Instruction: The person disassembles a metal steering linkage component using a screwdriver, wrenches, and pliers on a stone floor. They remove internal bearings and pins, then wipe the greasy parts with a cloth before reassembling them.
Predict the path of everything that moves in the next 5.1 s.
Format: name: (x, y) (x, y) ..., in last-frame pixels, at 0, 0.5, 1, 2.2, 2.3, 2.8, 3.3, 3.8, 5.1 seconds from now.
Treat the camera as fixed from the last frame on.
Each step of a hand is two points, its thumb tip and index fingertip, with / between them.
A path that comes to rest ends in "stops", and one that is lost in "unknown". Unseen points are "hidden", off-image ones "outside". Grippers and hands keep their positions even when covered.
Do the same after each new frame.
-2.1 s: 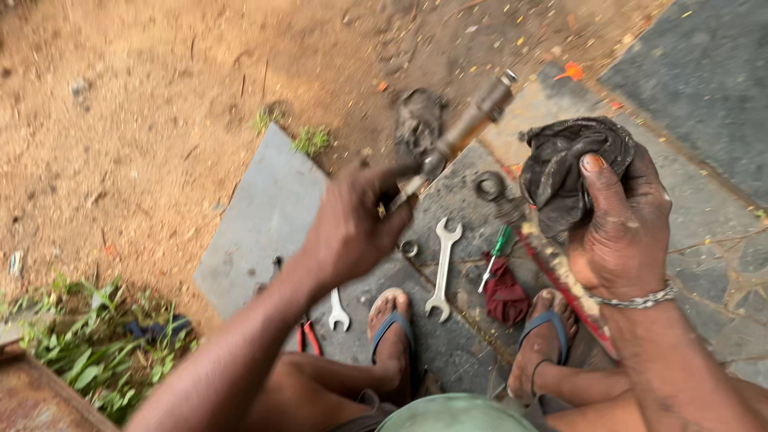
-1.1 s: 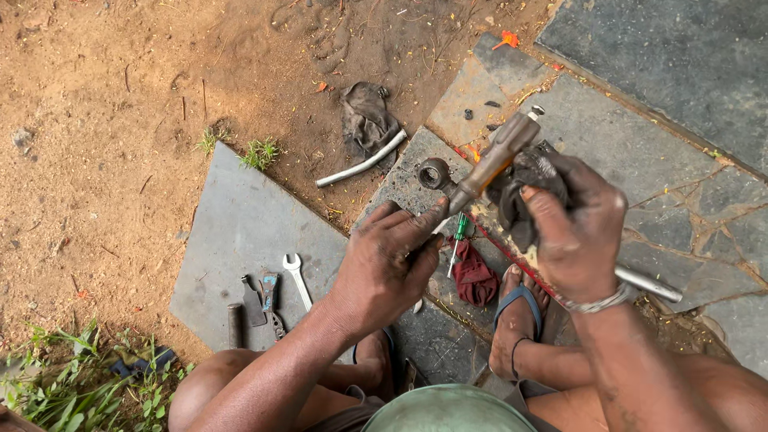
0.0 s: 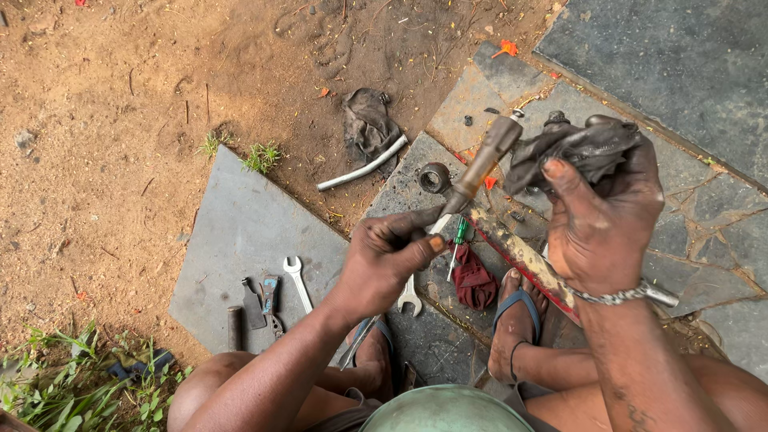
large brown-handled screwdriver: (454, 204) (456, 208) (351, 157) (217, 427) (207, 420) (206, 369) stops
black greasy rag: (570, 154) (542, 171) (531, 162) hidden hidden hidden hidden (559, 245) (632, 244)
dark red cloth: (473, 278) (473, 278) (473, 278) (473, 278) (473, 278) (473, 278) (473, 278) (473, 278) (387, 244)
silver open-end wrench: (300, 286) (300, 286) (300, 286) (300, 286) (300, 286) (287, 281) (243, 318) stops
large silver open-end wrench: (409, 283) (409, 283) (409, 283) (409, 283) (409, 283) (409, 283) (409, 283) (409, 283) (384, 227)
red-handled pliers: (276, 326) (276, 326) (276, 326) (276, 326) (276, 326) (276, 326) (266, 375) (245, 344) (245, 344)
worn blue metal tool: (269, 292) (269, 292) (269, 292) (269, 292) (269, 292) (269, 292) (232, 308) hidden (218, 303)
flat black scraper: (253, 305) (253, 305) (253, 305) (253, 305) (253, 305) (253, 305) (225, 310) hidden (207, 312)
dark metal tube: (235, 328) (235, 328) (235, 328) (235, 328) (235, 328) (235, 328) (225, 334) hidden (201, 330)
left hand: (441, 245)/(449, 222) (445, 245)/(449, 219) (357, 196)/(358, 166) (235, 421)/(232, 419) (228, 413)/(218, 415) (302, 300)/(304, 278) (256, 337)/(255, 308) (329, 255)/(330, 238) (391, 244)/(377, 239)
right hand: (550, 169)/(583, 134) (516, 172)/(541, 149) (513, 171)/(526, 151) (382, 268)/(383, 257) (392, 267)/(393, 255) (420, 259)/(422, 248) (477, 272)/(481, 258) (524, 248)/(526, 228) (595, 258)/(595, 255)

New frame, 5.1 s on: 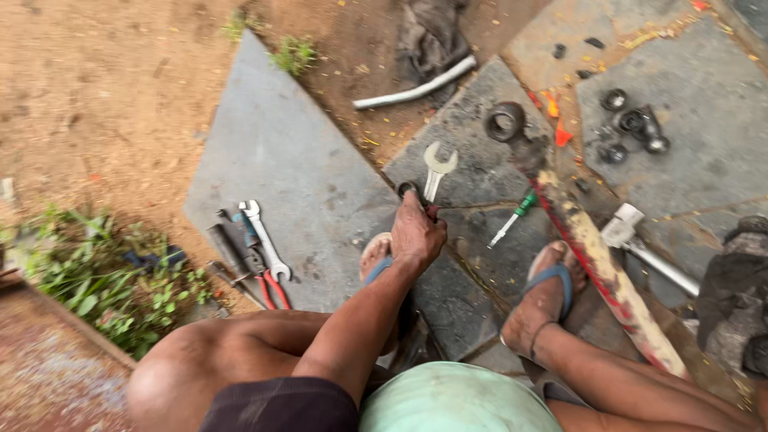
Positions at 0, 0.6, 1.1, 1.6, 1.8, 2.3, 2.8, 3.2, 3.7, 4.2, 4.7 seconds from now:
black greasy rag: (734, 294) (740, 235) (510, 194) (474, 198) (462, 200) stops
dark red cloth: (430, 214) (343, 198) (411, 227) (475, 246) (456, 187) (483, 121) (480, 155) (471, 98) (492, 87) (481, 130) (478, 164)
large silver open-end wrench: (431, 192) (236, 188) stops
red and cream steering linkage rod: (590, 254) (590, 254) (590, 254) (590, 254) (590, 254) (549, 218) (544, 219) stops
left hand: (436, 216)/(421, 206) (360, 199)/(348, 195) (394, 185)/(386, 173) (477, 221)/(470, 210) (451, 160)/(445, 158) (481, 127)/(481, 117) (471, 135)/(470, 145) (483, 149)/(483, 135) (474, 129)/(494, 128) (479, 120)/(471, 121) (444, 157)/(445, 161)
right hand: (698, 310)/(693, 302) (743, 307)/(734, 290) (505, 245)/(533, 192) (480, 264)/(481, 223) (516, 221)/(570, 167) (520, 217)/(546, 199) (520, 222)/(546, 198) (520, 219)/(545, 191) (515, 222)/(541, 202) (514, 222)/(545, 192) (518, 222)/(545, 194)

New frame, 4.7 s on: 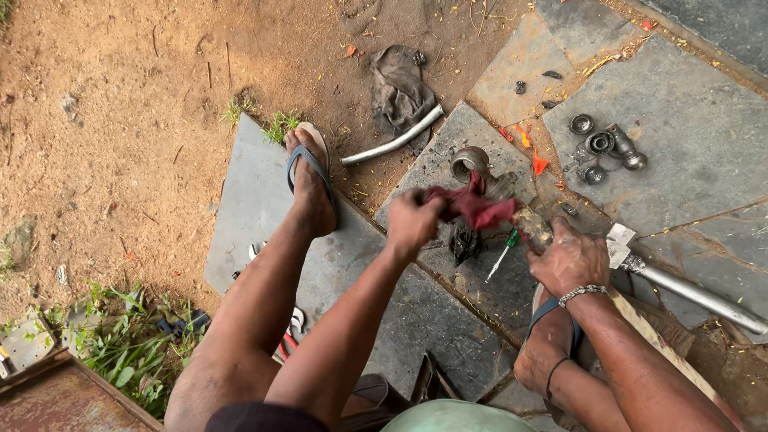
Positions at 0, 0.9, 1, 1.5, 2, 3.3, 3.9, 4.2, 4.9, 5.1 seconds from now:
dark red cloth: (473, 205) (480, 190) (487, 186) (435, 188) (465, 171) (500, 163) (486, 189) (476, 239) (471, 188) (471, 183)
left hand: (439, 202)/(441, 204) (467, 173)/(468, 170) (459, 165)/(465, 167) (429, 196)/(429, 177) (470, 179)/(463, 171) (485, 167)/(471, 163) (471, 175)/(487, 199) (466, 235)/(459, 234) (475, 188)/(471, 174) (487, 185)/(474, 175)
right hand: (529, 256)/(556, 221) (528, 255)/(554, 232) (526, 253)/(551, 231) (534, 252)/(560, 221) (533, 252)/(558, 224) (537, 258)/(564, 230) (542, 258)/(573, 224) stops

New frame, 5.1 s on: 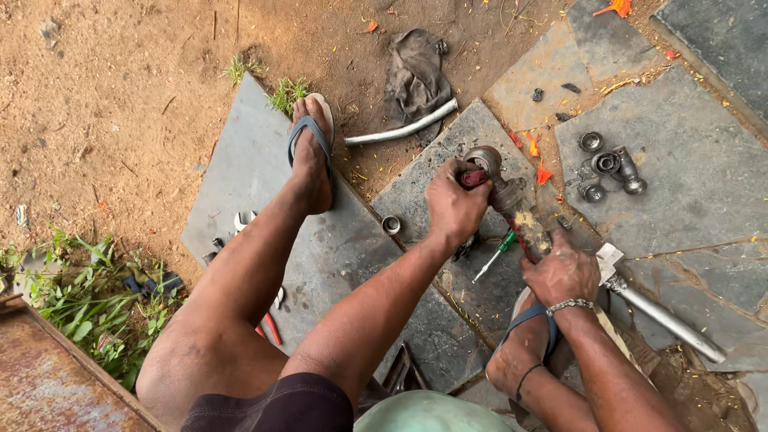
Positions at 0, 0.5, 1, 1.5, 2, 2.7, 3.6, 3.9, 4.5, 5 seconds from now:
dark red cloth: (473, 179) (466, 213) (495, 184) (428, 230) (478, 181) (470, 269) (570, 160) (501, 185) (525, 234) (514, 173)
red and cream steering linkage rod: (548, 256) (550, 257) (548, 261) (554, 265) (555, 263) (496, 309) stops
left hand: (488, 184)/(477, 172) (473, 208)/(463, 197) (491, 187)/(487, 176) (433, 223)/(422, 214) (488, 202)/(484, 194) (453, 301)/(464, 281) (341, 336)/(333, 261) (337, 342)/(329, 274) (342, 340)/(333, 283) (348, 343)/(341, 280)
right hand: (521, 262)/(554, 235) (530, 267)/(565, 228) (526, 272)/(568, 232) (530, 271)/(571, 232) (522, 261)/(569, 226) (499, 249)/(476, 244) (514, 191)/(521, 188) (512, 178)/(521, 175) (545, 237)/(531, 224) (528, 190)/(542, 191)

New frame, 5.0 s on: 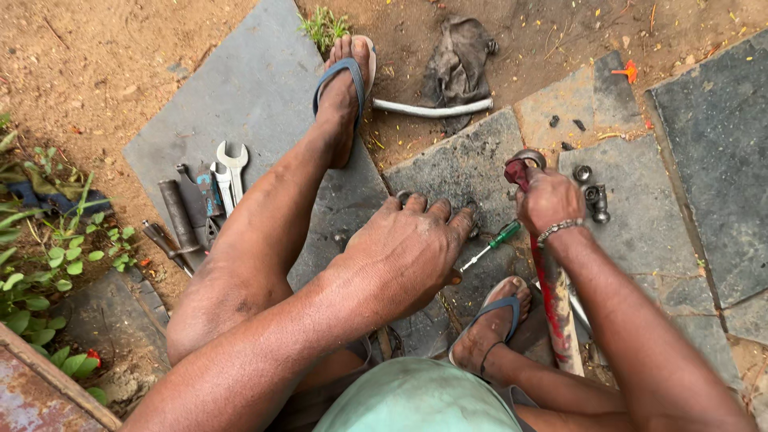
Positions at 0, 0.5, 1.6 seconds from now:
dark red cloth: (518, 173) (480, 215) (460, 251)
red and cream steering linkage rod: (550, 274) (550, 274) (505, 275)
left hand: (453, 284)/(456, 221) (457, 263)/(483, 190) (453, 257)/(455, 267)
right hand: (528, 189)/(536, 192) (500, 216)/(474, 199) (473, 240)/(490, 230)

